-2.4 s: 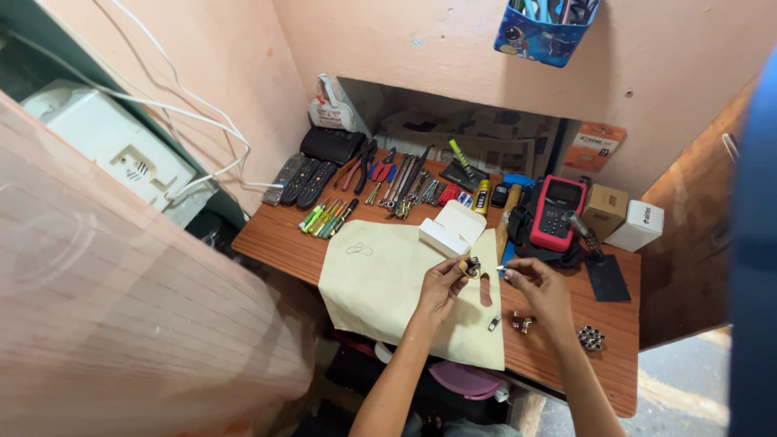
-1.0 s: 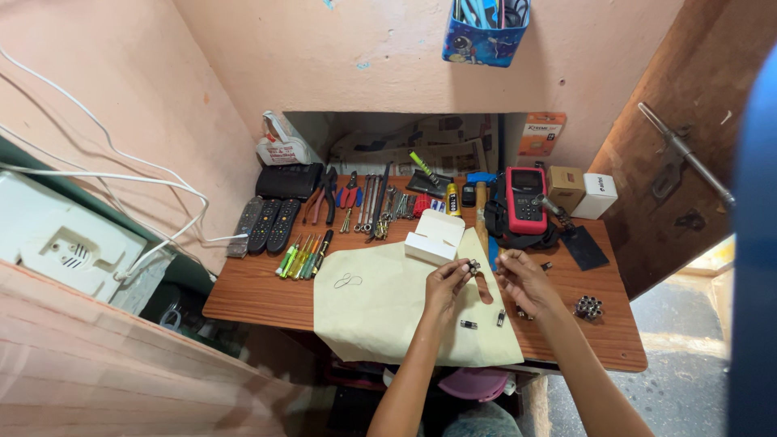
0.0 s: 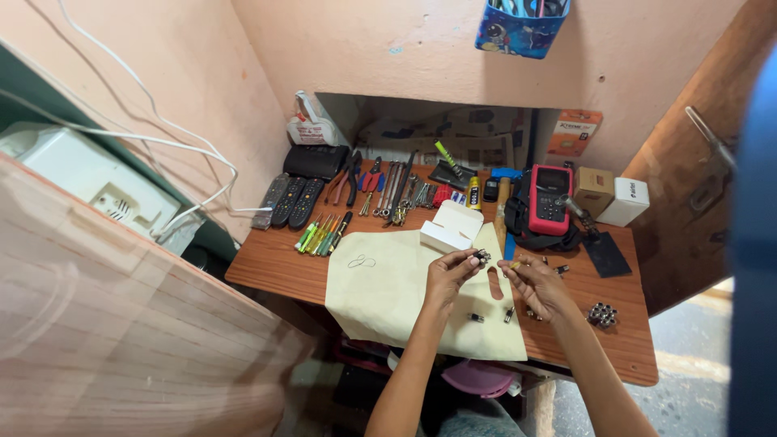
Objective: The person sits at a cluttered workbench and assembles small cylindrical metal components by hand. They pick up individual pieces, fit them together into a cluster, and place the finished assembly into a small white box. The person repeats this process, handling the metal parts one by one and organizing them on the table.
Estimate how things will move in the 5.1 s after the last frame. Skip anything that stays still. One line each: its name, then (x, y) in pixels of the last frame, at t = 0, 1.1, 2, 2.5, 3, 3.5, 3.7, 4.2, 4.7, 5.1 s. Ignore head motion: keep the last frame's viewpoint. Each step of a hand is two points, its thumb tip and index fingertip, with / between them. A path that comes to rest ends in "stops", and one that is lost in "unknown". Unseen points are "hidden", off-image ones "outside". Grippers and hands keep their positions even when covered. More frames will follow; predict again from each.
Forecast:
small bunch of metal connectors: (481, 257) (522, 270) (538, 286) (523, 272) (517, 264) (517, 267) (514, 269) (493, 272) (466, 280) (461, 281)
yellow rubber band: (516, 265) (513, 272) (549, 283) (529, 271) (511, 260) (511, 264) (507, 266) (492, 270) hidden hidden
left hand: (474, 259)/(475, 251) (504, 268)/(503, 258) (524, 284)/(533, 273) (515, 278)/(524, 270) (502, 272)/(512, 265) (507, 274)/(502, 257) (509, 277)/(506, 258) (489, 276)/(485, 264) (465, 289)/(464, 276) (459, 287)/(460, 278)
right hand: (517, 262)/(516, 260) (511, 278)/(512, 263) (538, 250)/(516, 286) (519, 259)/(508, 261) (521, 260)/(509, 260) (525, 255)/(512, 244) (515, 259)/(505, 251) (498, 274)/(493, 256) (471, 290)/(472, 272) (466, 296)/(467, 279)

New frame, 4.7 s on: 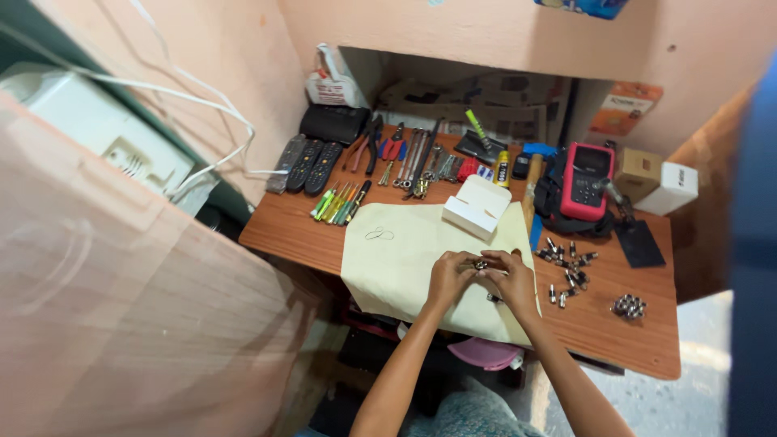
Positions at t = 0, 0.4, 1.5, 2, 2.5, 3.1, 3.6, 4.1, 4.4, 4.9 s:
silver and black connector: (529, 299) (529, 299) (529, 299) (530, 298) (529, 291) (524, 293) (474, 265) (454, 267) (449, 269) hidden
left hand: (477, 272)/(477, 257) (472, 269)/(474, 260) (466, 260)/(468, 249) (536, 312)/(529, 295) (525, 295)/(526, 291) (523, 298)/(524, 294) (474, 275)/(472, 268) (454, 271)/(450, 262) (455, 278)/(456, 259) (476, 271)/(477, 255)
right hand: (483, 273)/(485, 254) (477, 278)/(480, 260) (489, 308)/(489, 296) (566, 307)/(579, 299) (536, 302)/(541, 288) (535, 300)/(537, 287) (509, 288)/(513, 274) (470, 279)/(473, 261) (479, 281)/(480, 266) (484, 267)/(491, 256)

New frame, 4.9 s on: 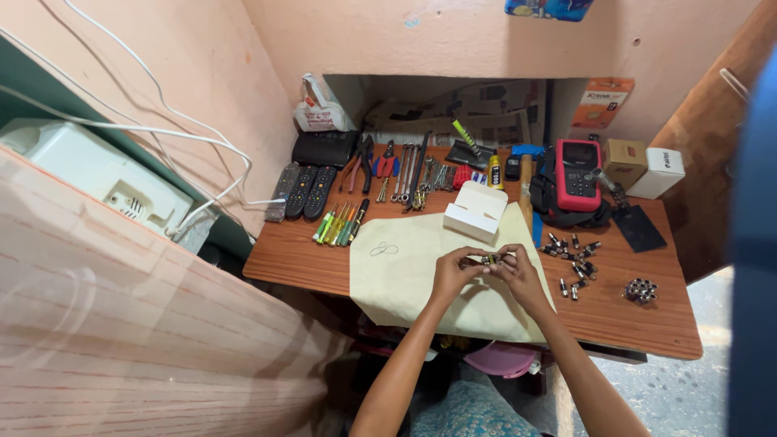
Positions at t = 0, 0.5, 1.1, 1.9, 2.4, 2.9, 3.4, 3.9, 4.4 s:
yellow rubber band: (493, 259) (488, 248) (493, 250) (499, 253) (507, 258) (507, 250) (509, 256) (540, 266) (680, 260)
left hand: (487, 269)/(487, 254) (483, 252)/(481, 248) (486, 259)/(481, 256) (494, 259)/(490, 255) (494, 263)/(491, 256) (481, 260)/(478, 255) (503, 253)/(496, 247) (524, 259)/(524, 258) (649, 265)/(645, 262)
right hand: (494, 266)/(500, 254) (492, 255)/(493, 250) (492, 262)/(496, 260) (501, 258)/(502, 256) (507, 261)/(509, 259) (508, 255)/(509, 252) (512, 258)/(508, 253) (542, 267)/(542, 255) (678, 265)/(670, 255)

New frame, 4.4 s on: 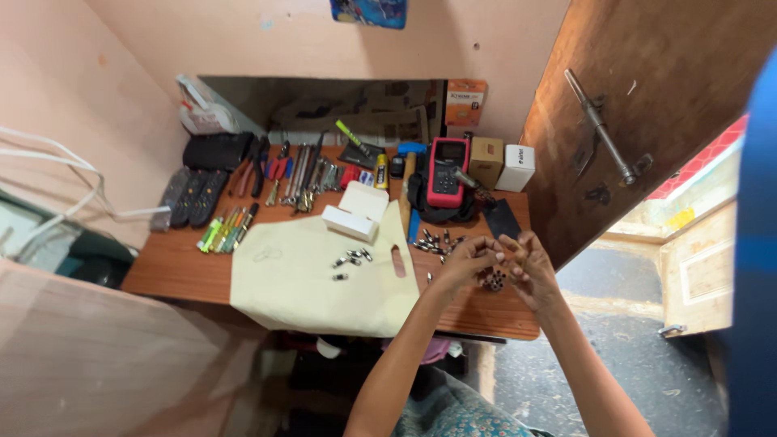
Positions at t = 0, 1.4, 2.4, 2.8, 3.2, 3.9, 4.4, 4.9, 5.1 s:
left hand: (501, 256)/(500, 253) (477, 281)/(474, 287) (480, 285)/(479, 286) (480, 288)/(479, 281) (487, 289)/(480, 280) (488, 290)/(477, 270) (481, 287)/(478, 279) (487, 285)/(480, 287) (488, 285)/(478, 283)
right hand: (525, 254)/(523, 245) (497, 302)/(487, 267) (497, 293)/(483, 266) (510, 288)/(498, 265) (506, 295)/(511, 281) (502, 286)/(508, 268) (501, 286)/(503, 270) (500, 281)/(500, 268) (498, 283)/(500, 262)

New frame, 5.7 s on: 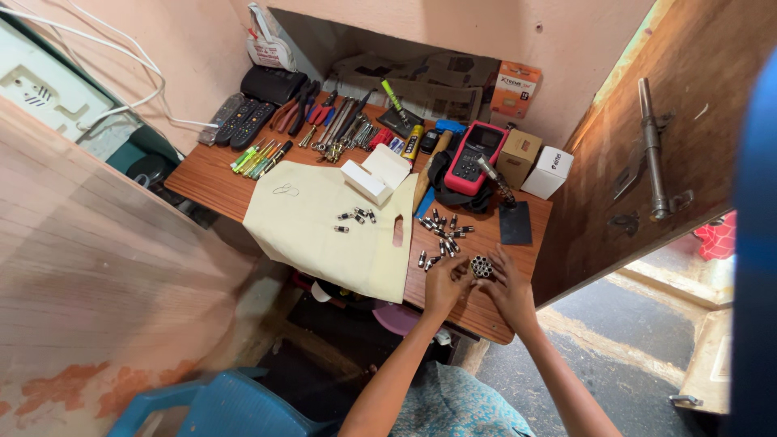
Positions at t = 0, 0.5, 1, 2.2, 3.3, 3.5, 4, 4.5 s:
large bundle of metal connectors: (481, 267) (480, 262) (475, 251) (301, 172) (288, 169) (298, 169) (306, 145) (306, 150)
left hand: (472, 276)/(466, 255) (467, 267)/(470, 257) (462, 253)/(460, 232) (278, 183)/(326, 159) (263, 175)/(306, 160) (273, 172)/(314, 160) (283, 158)/(289, 150) (296, 188)/(291, 173)
right hand: (478, 281)/(498, 242) (470, 273)/(491, 243) (482, 255)/(479, 234) (322, 184)/(337, 154) (301, 179)/(308, 152) (301, 183)/(308, 157) (313, 156)/(317, 142) (315, 166)/(311, 145)

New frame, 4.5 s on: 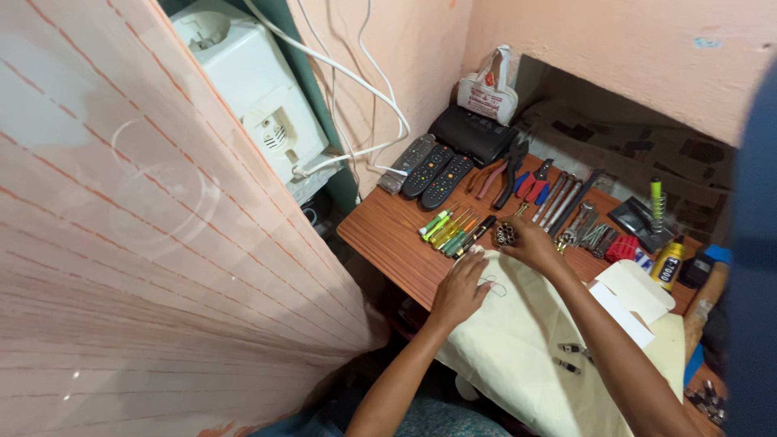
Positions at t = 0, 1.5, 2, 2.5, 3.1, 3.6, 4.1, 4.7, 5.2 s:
left hand: (491, 283)/(485, 260) (479, 222)/(481, 209) (459, 152)/(458, 144) (480, 105)/(479, 99) (486, 101)/(484, 100) (487, 107)/(486, 106) (524, 197)/(525, 198) (572, 351)/(574, 342) (639, 433)/(642, 423)
right hand: (501, 249)/(501, 222) (536, 230)/(546, 209) (507, 152)/(511, 147) (499, 119)/(507, 107) (502, 110)/(508, 107) (505, 110)/(503, 112) (555, 198)/(544, 198) (691, 376)/(689, 361) outside

